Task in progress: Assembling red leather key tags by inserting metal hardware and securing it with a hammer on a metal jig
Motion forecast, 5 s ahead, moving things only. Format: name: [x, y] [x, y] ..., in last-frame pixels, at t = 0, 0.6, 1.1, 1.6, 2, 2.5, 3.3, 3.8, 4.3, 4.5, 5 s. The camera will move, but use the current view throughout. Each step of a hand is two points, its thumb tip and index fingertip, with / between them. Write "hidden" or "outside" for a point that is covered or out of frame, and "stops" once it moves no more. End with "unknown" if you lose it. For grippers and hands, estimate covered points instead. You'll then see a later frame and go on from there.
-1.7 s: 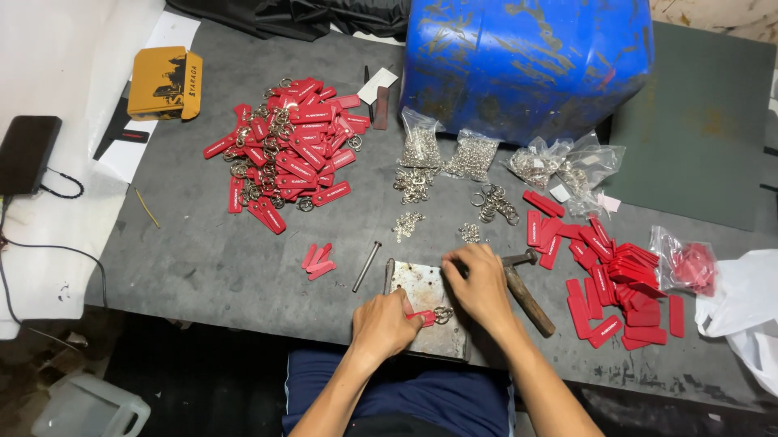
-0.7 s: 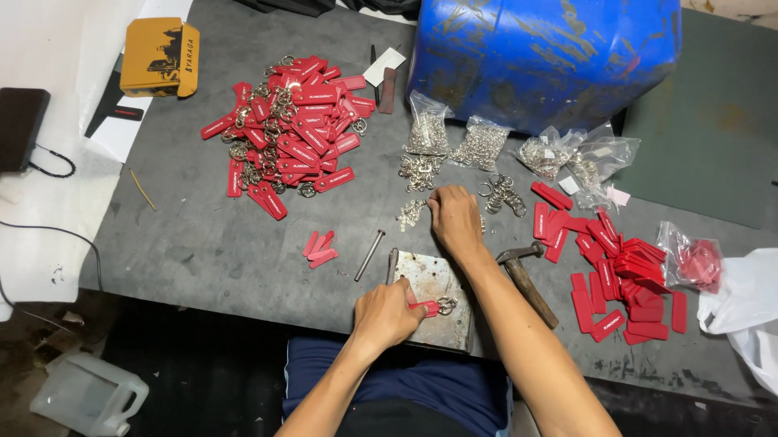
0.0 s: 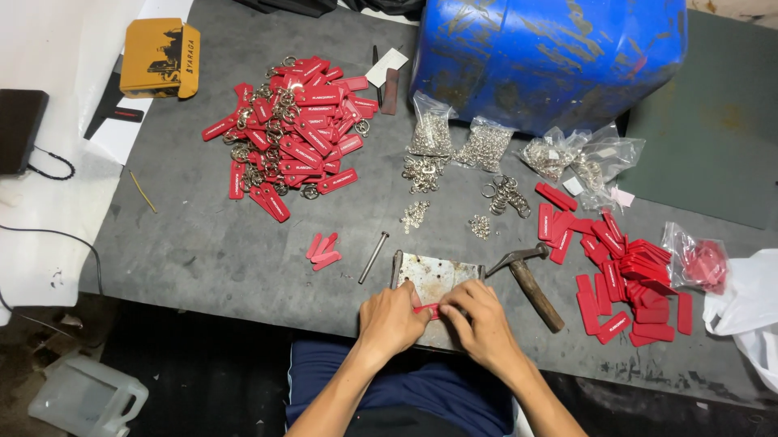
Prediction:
red leather key tag with metal ring: [432, 312] [427, 311] [424, 308] [427, 310] [434, 306] [437, 312] [428, 301] [446, 304] [452, 303] [441, 305] [441, 305]
steel rivet punch: [373, 257] [373, 257] [373, 257] [373, 257] [373, 257] [373, 257] [381, 250] [434, 290] [440, 293] [445, 293] [446, 289]
wooden-handled hammer: [531, 288] [531, 288] [531, 288] [531, 288] [531, 288] [531, 288] [531, 288] [531, 288] [531, 288] [527, 281] [572, 304]
left hand: [428, 308]/[413, 306] [424, 310]/[412, 307] [427, 311]/[414, 306] [423, 310]/[414, 311] [426, 315]/[425, 309] [430, 309]/[433, 303] [389, 263]/[386, 260] [437, 297]/[443, 294] [435, 295]/[448, 292] [427, 292]/[446, 289] [422, 293]/[443, 288]
right hand: [444, 302]/[443, 303] [439, 309]/[441, 311] [436, 308]/[440, 314] [438, 308]/[447, 302] [457, 314]/[450, 306] [439, 316]/[442, 302] [441, 308]/[443, 295] [442, 308]/[444, 295] [451, 303]/[454, 290] [522, 296]/[541, 280] [558, 331]/[555, 338]

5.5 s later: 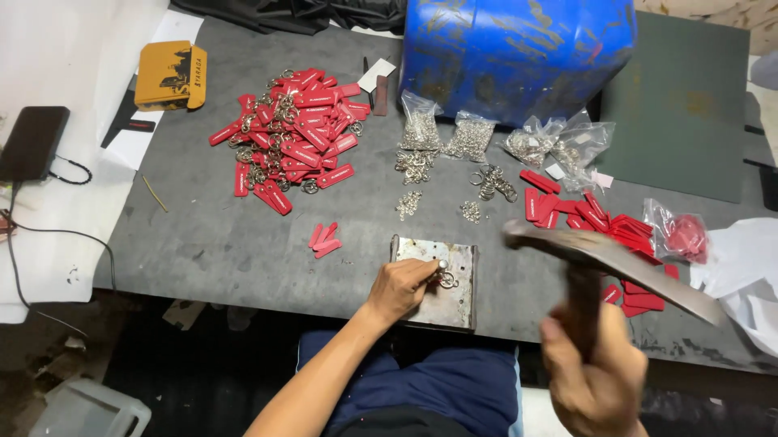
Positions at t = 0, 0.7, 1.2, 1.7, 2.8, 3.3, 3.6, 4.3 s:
red leather key tag with metal ring: [440, 278] [440, 278] [448, 281] [458, 300] [449, 298] [454, 301] [454, 296] [393, 281]
steel rivet punch: [440, 266] [386, 225] [368, 249] stops
wooden-handled hammer: [586, 295] [533, 269] stops
left hand: [421, 272]/[437, 266] [394, 242]/[395, 234] [444, 282]/[442, 274] [453, 301]/[454, 316] [447, 300]/[450, 313] [452, 302]/[457, 314] [453, 295]/[461, 305] [370, 263]/[381, 268]
right hand: [546, 326]/[557, 320] [530, 290]/[541, 272] [460, 295]/[466, 278] [466, 287]/[462, 292] [460, 291]/[455, 302] [471, 282]/[462, 294] [480, 272]/[468, 273] [412, 286]/[406, 286]

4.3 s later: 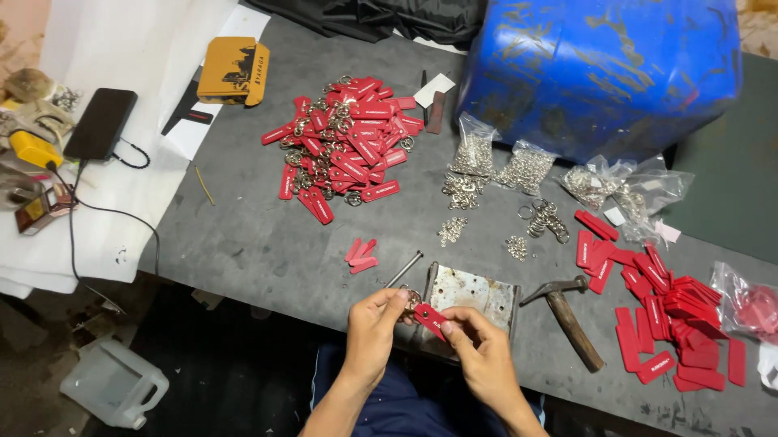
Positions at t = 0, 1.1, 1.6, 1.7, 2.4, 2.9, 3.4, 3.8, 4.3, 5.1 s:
flat red leather tag: [628, 348] [628, 348] [628, 348] [628, 348] [627, 342] [566, 348] [441, 323] [453, 318] stops
flat red leather tag: [624, 319] [624, 319] [624, 319] [624, 319] [612, 318] [550, 297] stops
left hand: [405, 292]/[415, 298] [336, 251]/[343, 243] [500, 326]/[507, 321] [516, 332]/[524, 327] [577, 337]/[586, 326] [551, 344]/[551, 338] [437, 318]/[433, 298] [419, 303]/[421, 293] [365, 272]/[367, 269] [376, 280]/[385, 262]
right hand: [445, 323]/[438, 321] [413, 263]/[409, 257] [522, 338]/[515, 331] [540, 342]/[533, 335] [626, 357]/[645, 353] [565, 355]/[563, 349] [490, 332]/[490, 319] [453, 337]/[459, 311] [447, 326]/[449, 308] [429, 328]/[429, 311]

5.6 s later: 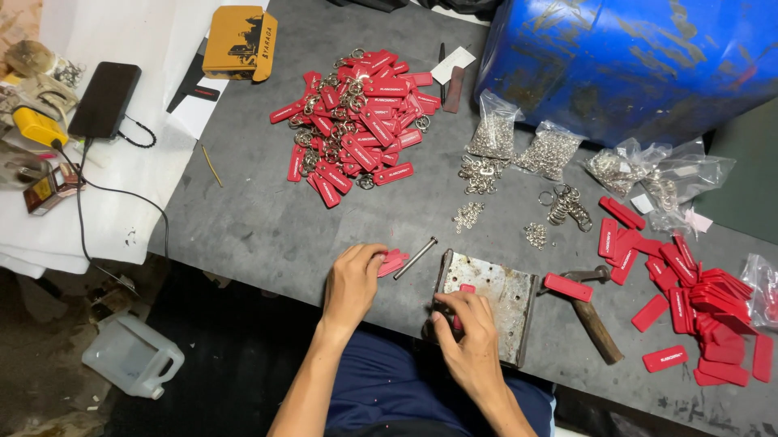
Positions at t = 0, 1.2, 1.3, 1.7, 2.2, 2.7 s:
narrow red leather strip: [379, 257] [457, 321] [459, 321] [455, 327] [449, 325] [452, 331]
left hand: [381, 257]/[387, 252] [454, 318]/[455, 324] [456, 321]/[458, 325] [450, 326]/[455, 328] [432, 322]/[437, 325] [456, 329]/[458, 331]
right hand: [436, 314]/[436, 297] [464, 319]/[468, 312] [465, 320]/[462, 320] [443, 337]/[457, 323] [467, 324]/[463, 329] [471, 332]/[465, 337]

